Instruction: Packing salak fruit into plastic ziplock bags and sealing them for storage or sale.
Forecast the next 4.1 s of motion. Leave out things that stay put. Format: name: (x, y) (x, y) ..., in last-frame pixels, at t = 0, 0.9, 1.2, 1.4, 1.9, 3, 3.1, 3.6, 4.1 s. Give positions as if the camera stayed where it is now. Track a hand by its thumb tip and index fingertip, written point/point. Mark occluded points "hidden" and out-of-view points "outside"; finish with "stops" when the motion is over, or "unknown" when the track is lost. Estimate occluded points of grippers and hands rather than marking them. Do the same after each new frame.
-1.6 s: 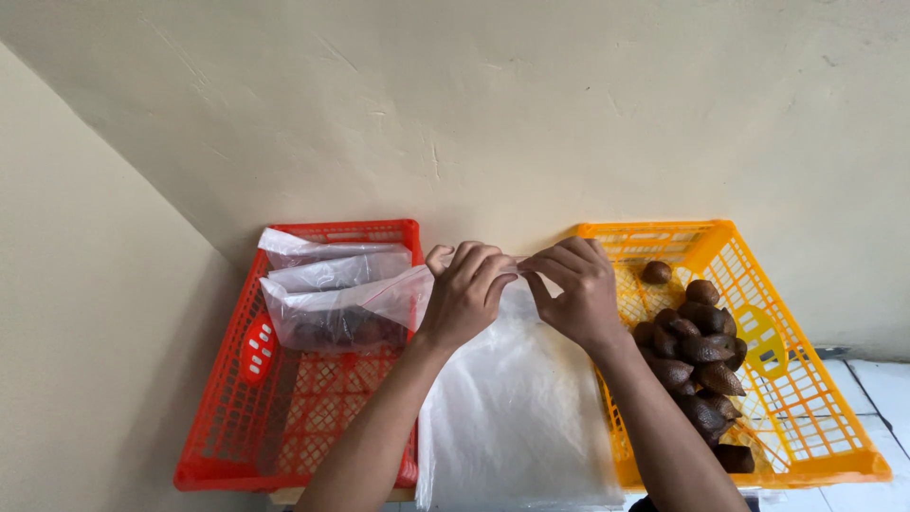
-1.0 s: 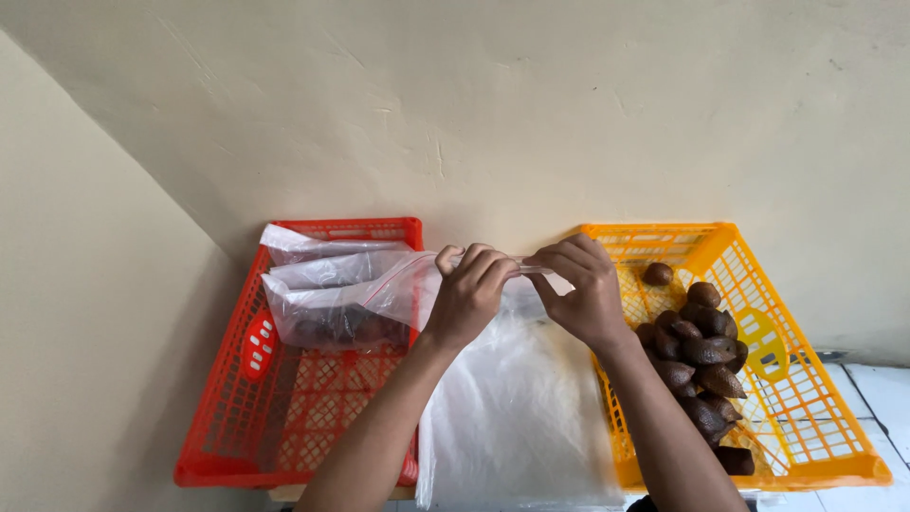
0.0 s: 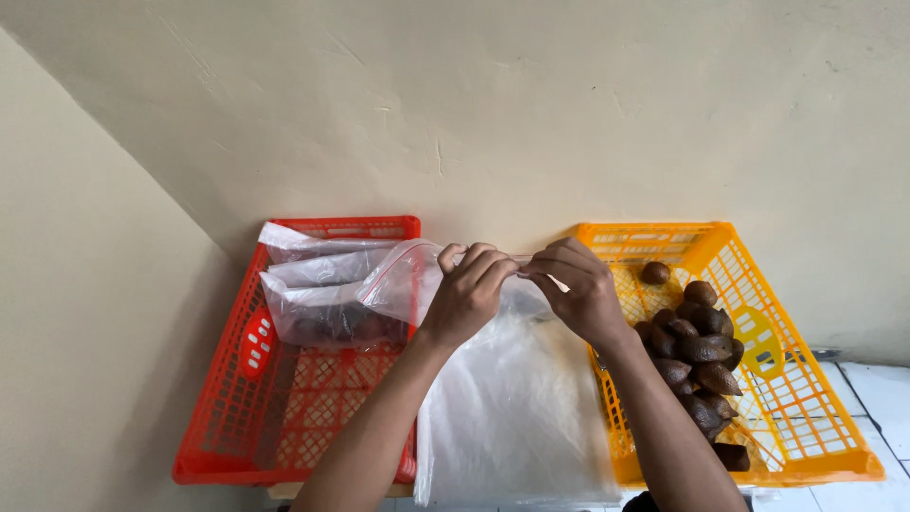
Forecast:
left hand: (514, 265)/(517, 272) (511, 263)/(505, 266) (514, 262)/(508, 263) (508, 260)/(504, 263) (503, 257)/(499, 259) (511, 260)/(504, 259) (504, 257)/(498, 261) stops
right hand: (525, 269)/(525, 275) (539, 259)/(528, 260) (543, 256)/(538, 258) (543, 254)/(539, 256) (539, 247)/(537, 251) (530, 255)/(524, 256) (529, 256)/(523, 255) (526, 259)/(517, 253) (514, 263)/(513, 263)

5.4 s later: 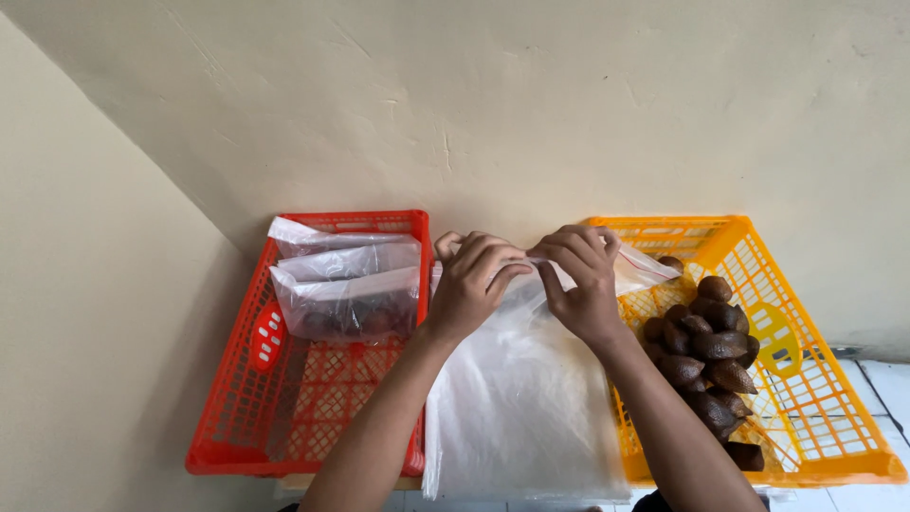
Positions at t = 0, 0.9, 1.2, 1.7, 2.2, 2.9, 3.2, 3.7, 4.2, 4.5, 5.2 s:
clear ziplock bag with four salak fruits: (523, 289) (522, 259) (528, 245) (527, 253) (529, 250) (529, 250) (525, 251) (522, 263) stops
left hand: (532, 264)/(527, 259) (422, 205)/(421, 206) (410, 204)/(405, 200) (404, 205)/(401, 210) (430, 218)/(422, 214) (429, 222)/(433, 211) (418, 216)/(423, 199) (418, 214)/(421, 212) (411, 214)/(419, 202) (413, 214)/(419, 218) (411, 215)/(419, 210)
right hand: (536, 256)/(530, 259) (640, 229)/(648, 223) (651, 212)/(682, 201) (663, 209)/(659, 206) (662, 215)/(658, 200) (654, 220)/(665, 199) (652, 220)/(667, 194) (655, 214)/(659, 210) (661, 212)/(659, 208) (668, 217)/(646, 213) (648, 231)/(651, 211)

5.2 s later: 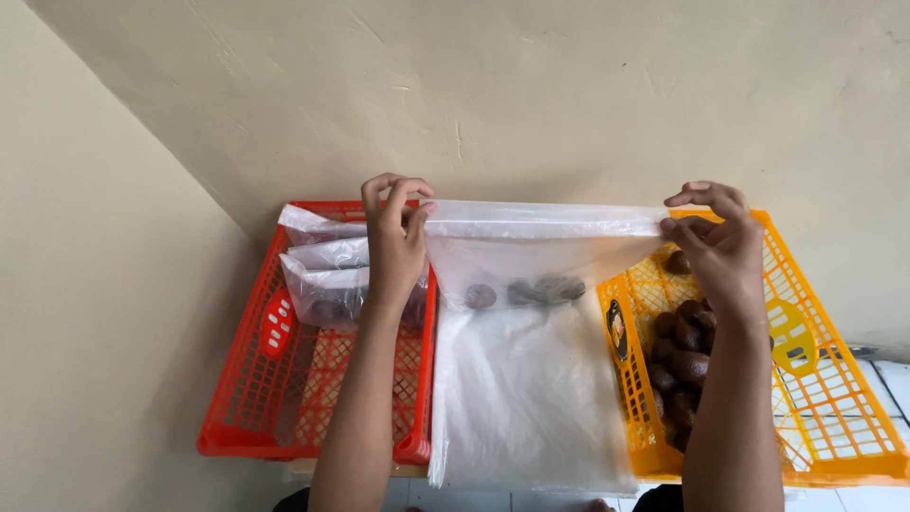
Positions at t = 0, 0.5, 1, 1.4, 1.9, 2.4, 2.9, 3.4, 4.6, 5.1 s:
clear ziplock bag with four salak fruits: (532, 255) (531, 256) (530, 259) (530, 263) (526, 261) (524, 271) (526, 267) (526, 279) (521, 288) (522, 286)
left hand: (424, 203)/(433, 198) (427, 209)/(436, 208) (446, 232)/(450, 218) (444, 231)/(445, 224) (443, 224)/(453, 223) (447, 246)/(451, 234) (449, 240)/(462, 236) (458, 263)/(458, 256) (496, 286)/(492, 262) (485, 285)/(492, 271)
right hand: (665, 223)/(669, 203) (648, 234)/(656, 212) (654, 222)/(655, 207) (651, 218)/(647, 213) (644, 225)/(636, 218) (626, 245)/(628, 229) (632, 236)/(622, 230) (617, 253)/(620, 247) (548, 275)/(541, 271) (574, 268)/(569, 262)

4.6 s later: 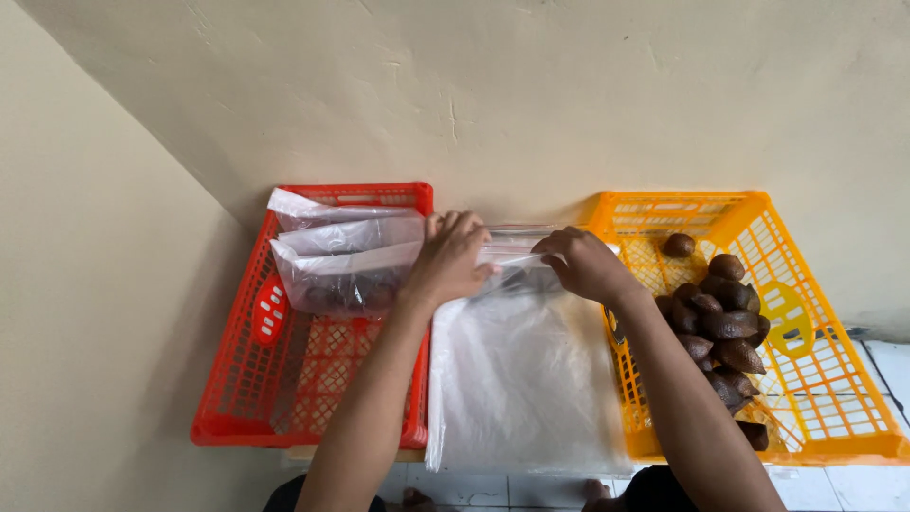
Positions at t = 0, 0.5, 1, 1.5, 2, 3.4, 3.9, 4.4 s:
clear ziplock bag with four salak fruits: (515, 273) (515, 271) (490, 272) (288, 303) (329, 305) (338, 317) stops
left hand: (490, 271)/(485, 247) (478, 269)/(486, 255) (438, 221)/(448, 219) (253, 253)/(268, 251) (312, 279)/(315, 270) (518, 269)/(500, 233) (500, 271)/(512, 244) (507, 288)/(486, 292)
right hand: (542, 259)/(535, 255) (569, 252)/(564, 245) (564, 212)/(554, 208) (361, 261)/(350, 240) (385, 281)/(374, 285) (556, 269)/(551, 245) (551, 252)/(554, 249) (574, 268)/(576, 278)

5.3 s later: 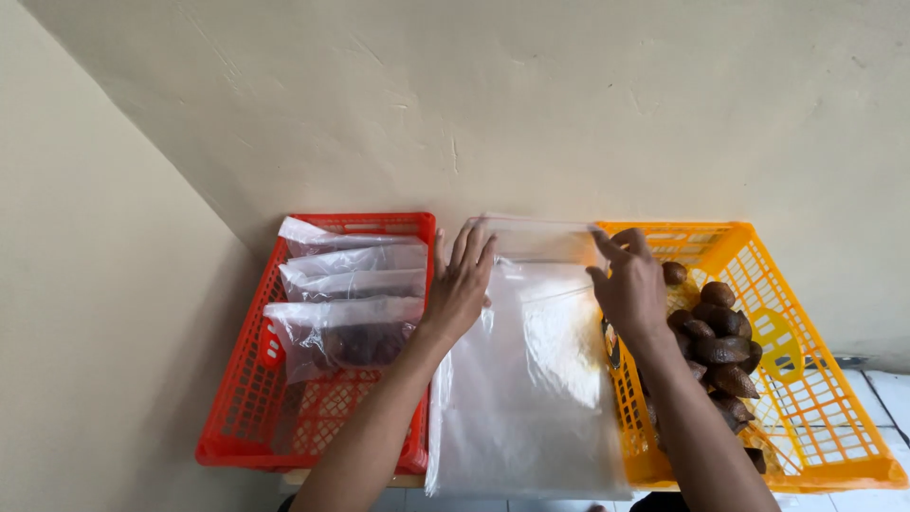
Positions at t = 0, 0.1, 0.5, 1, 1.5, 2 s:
empty clear ziplock bag: (528, 356) (529, 346) (525, 301) (527, 337) (524, 324) (526, 349)
left hand: (485, 306)/(493, 239) (491, 271)/(492, 228) (453, 241)/(454, 231) (444, 256)/(455, 232) (456, 271)/(468, 236) (444, 272)/(447, 241)
right hand: (592, 273)/(596, 231) (609, 249)/(612, 214) (613, 243)/(609, 213) (622, 254)/(617, 215) (596, 273)/(604, 227) (622, 284)/(602, 245)

